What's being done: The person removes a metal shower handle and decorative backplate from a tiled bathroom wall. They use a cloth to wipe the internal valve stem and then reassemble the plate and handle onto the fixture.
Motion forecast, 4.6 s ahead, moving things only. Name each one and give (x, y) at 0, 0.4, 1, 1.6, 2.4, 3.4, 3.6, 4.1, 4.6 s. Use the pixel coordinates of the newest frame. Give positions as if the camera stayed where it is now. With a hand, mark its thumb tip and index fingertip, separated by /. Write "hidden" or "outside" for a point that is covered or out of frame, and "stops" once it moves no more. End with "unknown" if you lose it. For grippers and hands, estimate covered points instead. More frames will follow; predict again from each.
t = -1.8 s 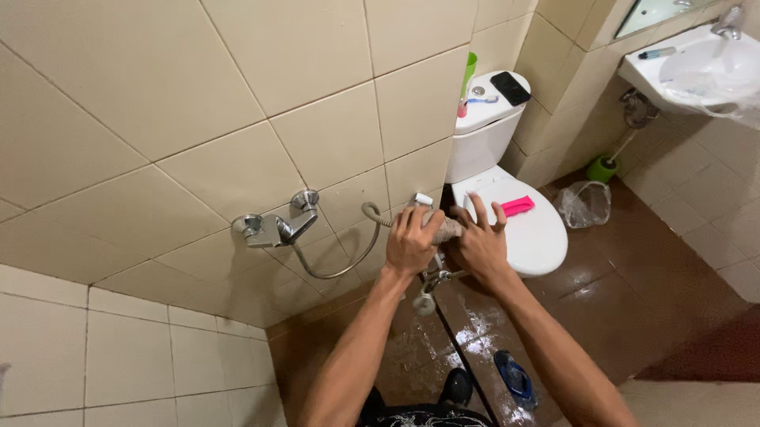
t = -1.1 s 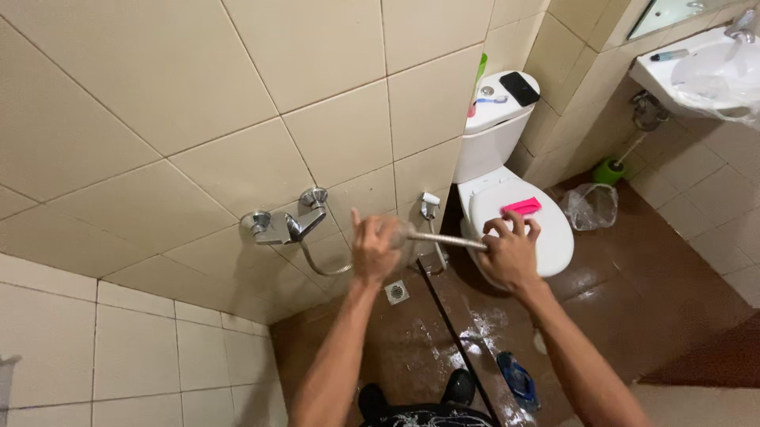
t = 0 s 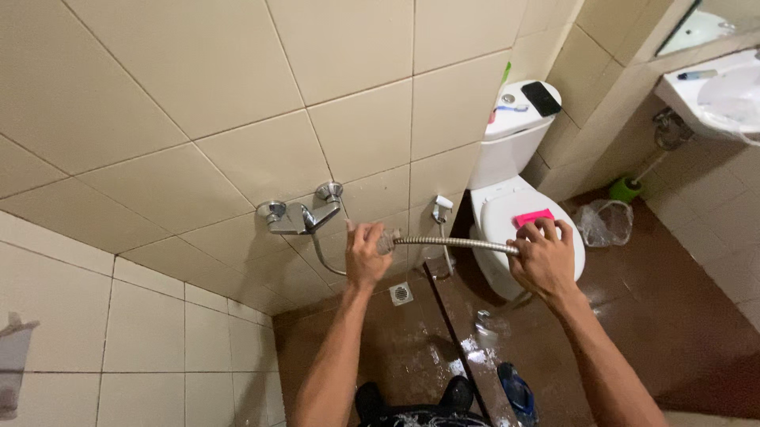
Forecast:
gray-brown cloth: (381, 242) (408, 230) (416, 233) (425, 233) (428, 244) (399, 237) (411, 235) (414, 238) (355, 249)
chrome handheld shower head: (486, 321) (542, 343) (399, 313) (462, 350) (448, 326) (498, 368) (517, 360) (498, 341) (483, 328)
flexible metal shower hose: (449, 241) (454, 229) (452, 240) (449, 241) (460, 247) (444, 232) (438, 234) (434, 239) (413, 251)
left hand: (392, 244)/(384, 225) (430, 229)/(409, 210) (431, 230)/(416, 214) (430, 234)/(424, 215) (436, 243)/(433, 226) (409, 234)/(398, 219) (420, 235)/(412, 217) (422, 241)/(415, 221) (357, 254)/(354, 231)
right hand: (509, 248)/(512, 245) (482, 233)/(487, 233) (473, 243)/(483, 247) (457, 252)/(462, 246) (491, 253)/(488, 264) (489, 241)/(496, 255) (459, 236)/(476, 246) (447, 239)/(467, 256) (467, 260)/(482, 269)

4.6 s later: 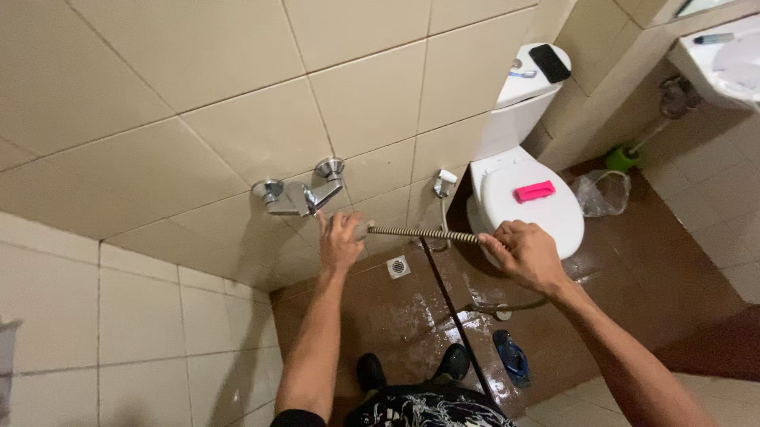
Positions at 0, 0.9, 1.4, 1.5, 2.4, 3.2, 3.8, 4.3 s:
gray-brown cloth: (359, 230) (458, 221) (428, 215) (428, 216) (437, 220) (414, 215) (420, 219) (396, 212)
chrome handheld shower head: (498, 311) (512, 315) (506, 321) (503, 322) (447, 326) (473, 309) (481, 310) (466, 302)
flexible metal shower hose: (422, 232) (385, 227) (475, 223) (481, 224) (475, 229) (464, 227) (464, 224) (453, 213)
left hand: (361, 235)/(358, 212) (453, 226)/(458, 207) (439, 209)/(433, 193) (440, 213)/(432, 196) (452, 219)/(443, 204) (427, 213)/(414, 196) (433, 219)/(425, 201) (404, 214)/(395, 192)
right hand: (481, 242)/(496, 250) (476, 228)/(497, 239) (532, 249)/(506, 266) (538, 244)/(517, 260) (509, 237)/(498, 250) (510, 243)/(494, 254) (499, 235)/(479, 255) (510, 232)/(494, 240)

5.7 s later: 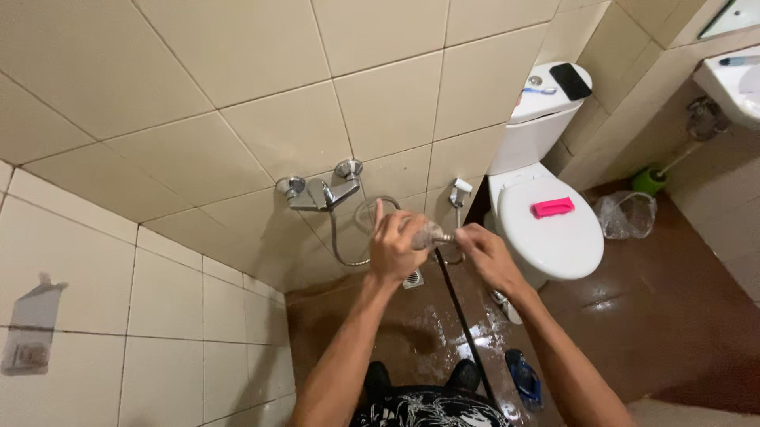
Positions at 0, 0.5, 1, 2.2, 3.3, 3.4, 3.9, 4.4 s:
gray-brown cloth: (424, 235) (433, 238) (397, 228) (355, 238) (310, 259) (322, 257) (356, 228) (342, 217)
chrome handheld shower head: (509, 307) (547, 278) (469, 282) (453, 266) (455, 244) (440, 235) (371, 198) (335, 169)
flexible metal shower hose: (445, 238) (455, 242) (432, 228) (386, 233) (381, 253) (385, 247) (389, 255) (379, 264)
left hand: (435, 236)/(425, 217) (441, 244)/(441, 235) (410, 232)/(400, 214) (371, 237)/(356, 222) (327, 262)/(319, 238) (336, 259)/(328, 234) (379, 228)/(338, 186) (338, 191)/(318, 182)
right hand: (463, 234)/(457, 254) (471, 242)/(465, 249) (451, 245)/(447, 249) (426, 256)/(420, 246) (440, 221)/(431, 200) (426, 222)/(416, 188) (395, 186)/(390, 193) (360, 191)/(360, 174)

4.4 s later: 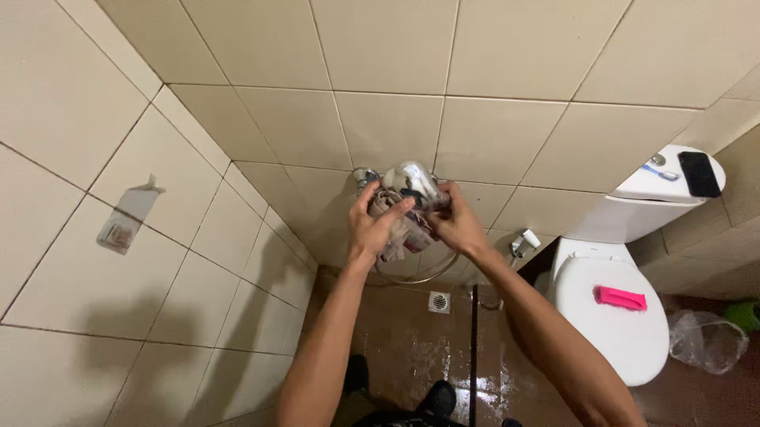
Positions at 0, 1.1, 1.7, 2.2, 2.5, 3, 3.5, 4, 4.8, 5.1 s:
gray-brown cloth: (401, 229) (354, 225) (350, 166) (381, 164) (382, 166) (388, 167) (445, 195) (392, 166) (351, 190) (346, 196)
chrome handheld shower head: (414, 184) (384, 178) (382, 162) stops
left hand: (409, 205)/(392, 187) (359, 187)/(348, 194) (342, 155)/(348, 138) (353, 177)/(372, 165) (376, 181)/(375, 169) (389, 176)/(387, 160) (441, 200)/(444, 181) (395, 178)/(391, 159) (336, 190)/(346, 181) (329, 192)/(341, 185)
right hand: (428, 212)/(433, 195) (413, 191)/(412, 173) (371, 182)/(378, 138) (413, 177)/(406, 160) (387, 187)/(390, 170) (398, 184)/(398, 161) (442, 209)/(451, 186) (396, 175)/(398, 157) (366, 202)/(351, 184) (363, 202)/(345, 183)

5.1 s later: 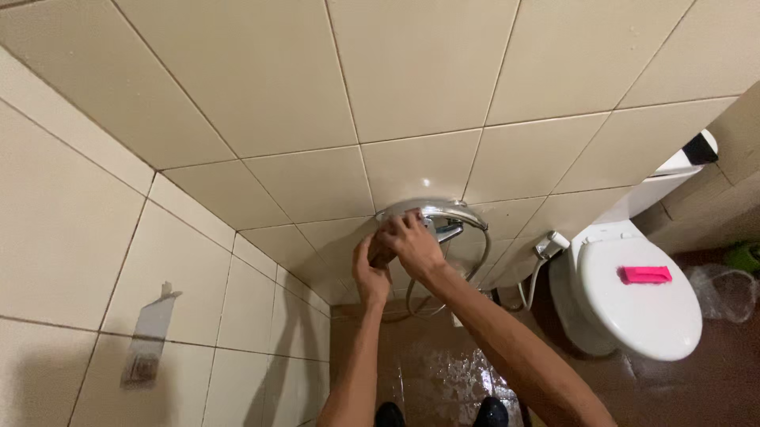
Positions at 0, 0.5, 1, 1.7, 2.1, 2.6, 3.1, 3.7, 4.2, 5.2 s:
gray-brown cloth: (382, 246) (419, 224) (426, 244) (427, 248) (424, 231) (427, 248) (428, 241) (426, 231) (430, 234) (433, 240)
left hand: (363, 244)/(373, 234) (419, 228)/(415, 211) (428, 252)/(418, 232) (427, 256)/(417, 239) (423, 236)/(414, 220) (425, 254)/(414, 236) (428, 248)/(415, 231) (426, 241)/(414, 224) (427, 235)/(418, 218) (430, 248)/(420, 230)
right hand: (403, 248)/(380, 233) (432, 223)/(429, 200) (437, 252)/(430, 229) (437, 250)/(431, 231) (432, 230)/(427, 214) (435, 251)/(428, 234) (436, 247)/(431, 227) (434, 238)/(429, 218) (435, 233)/(433, 215) (438, 247)/(434, 225)

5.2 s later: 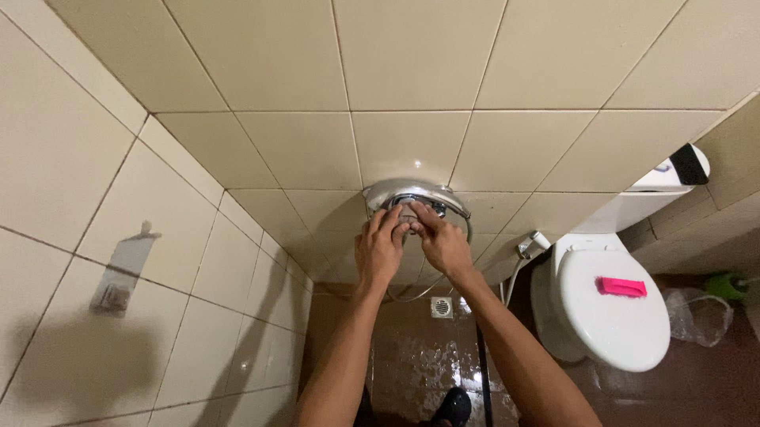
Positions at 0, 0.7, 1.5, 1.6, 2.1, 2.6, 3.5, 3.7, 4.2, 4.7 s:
gray-brown cloth: (408, 218) (407, 217) (391, 229) (380, 210) (390, 188) (444, 190) (391, 188) (380, 193) (383, 213) (409, 212)
left hand: (405, 226)/(397, 207) (404, 225)/(395, 207) (388, 249)/(378, 225) (380, 234)/(371, 210) (388, 203)/(380, 184) (444, 216)/(450, 192) (388, 198)/(386, 182) (373, 204)/(370, 187) (383, 231)/(372, 212) (404, 222)/(399, 202)
right hand: (413, 225)/(411, 204) (412, 221)/(408, 200) (409, 252)/(393, 224) (399, 235)/(384, 209) (394, 202)/(387, 182) (456, 214)/(464, 191) (396, 196)/(393, 178) (383, 205)/(376, 195) (387, 218)/(380, 200) (419, 218)/(416, 197)

